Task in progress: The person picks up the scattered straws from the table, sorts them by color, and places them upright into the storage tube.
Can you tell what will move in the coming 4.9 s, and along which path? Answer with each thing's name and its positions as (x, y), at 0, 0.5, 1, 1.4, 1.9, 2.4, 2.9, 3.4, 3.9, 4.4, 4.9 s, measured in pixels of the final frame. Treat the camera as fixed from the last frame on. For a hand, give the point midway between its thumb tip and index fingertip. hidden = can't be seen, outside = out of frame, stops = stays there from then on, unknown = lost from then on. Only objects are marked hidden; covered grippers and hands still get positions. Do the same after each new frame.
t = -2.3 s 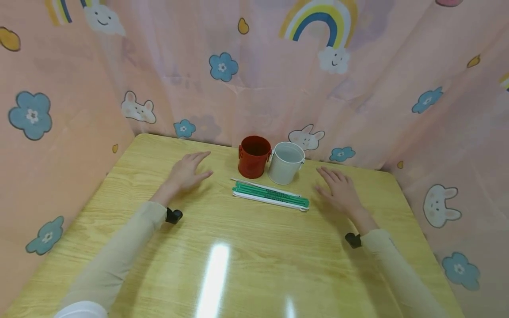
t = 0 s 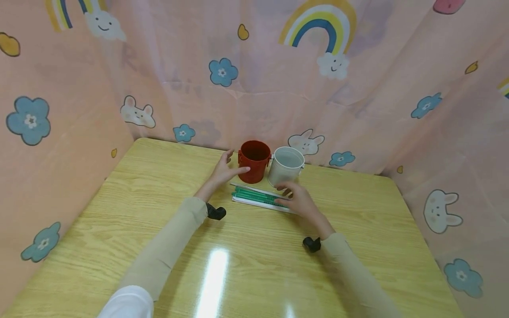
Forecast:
green wrapped straw: hidden (268, 199) (269, 199) (269, 200) (269, 201) (269, 200) (270, 199) (271, 193) (272, 179) (280, 163) (281, 149)
left hand: (248, 157) (253, 156) (256, 158) stops
right hand: (282, 193) (279, 198) (277, 200) (276, 201) (276, 201) (276, 201) (278, 201) (285, 197) (286, 185) (287, 167) (287, 153)

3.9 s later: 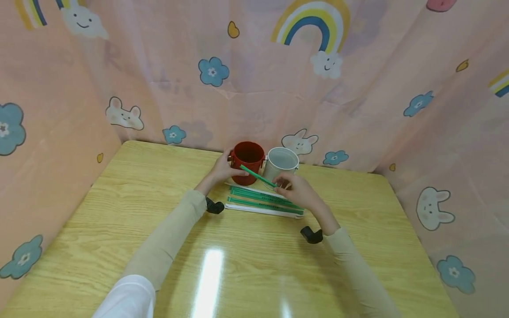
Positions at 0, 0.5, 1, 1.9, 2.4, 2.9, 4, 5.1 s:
green wrapped straw: (266, 181) (274, 165) (274, 150) (277, 127) (270, 136) (267, 133) (265, 143) (266, 142)
right hand: (280, 187) (282, 169) (281, 154) (280, 133) (274, 140) (271, 141) (266, 143) (265, 179)

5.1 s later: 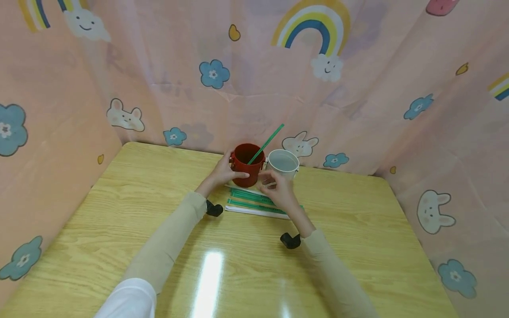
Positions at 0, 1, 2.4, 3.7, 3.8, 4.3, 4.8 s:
green wrapped straw: (265, 208) (265, 208) (267, 205) (265, 180) (265, 176) (266, 164) (266, 152)
right hand: (266, 181) (267, 202) (269, 204) (272, 180) (273, 177) (274, 164) (273, 151)

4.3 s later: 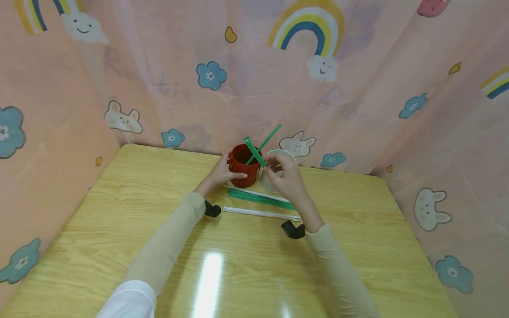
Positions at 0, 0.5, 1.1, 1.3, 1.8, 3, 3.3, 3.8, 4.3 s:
green wrapped straw: (263, 164) (263, 152) (268, 137) (269, 135) (270, 139) (261, 143) stops
right hand: (271, 164) (270, 151) (275, 137) (274, 137) (275, 142) (271, 152) (273, 156) (272, 169) (268, 184)

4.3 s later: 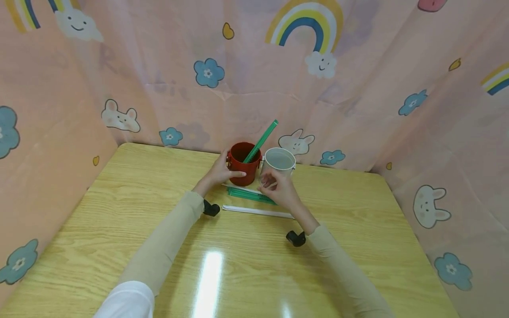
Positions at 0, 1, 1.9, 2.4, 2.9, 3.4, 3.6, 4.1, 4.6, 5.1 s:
green wrapped straw: (262, 199) (262, 199) (264, 202) (265, 203) (264, 197) (259, 191) (256, 184) (250, 166) (251, 153) (259, 134)
right hand: (267, 183) (269, 199) (269, 202) (271, 202) (272, 197) (266, 191) (264, 185) (260, 170) (258, 156) (266, 141)

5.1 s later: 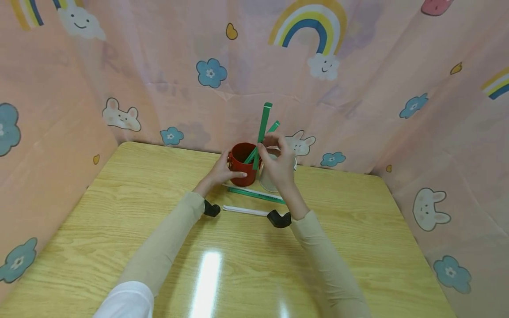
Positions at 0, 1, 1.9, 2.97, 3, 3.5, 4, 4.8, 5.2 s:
right hand: (268, 141) (272, 143) (271, 149) (277, 168) (277, 169) (272, 183) (271, 193) (268, 199) (268, 201)

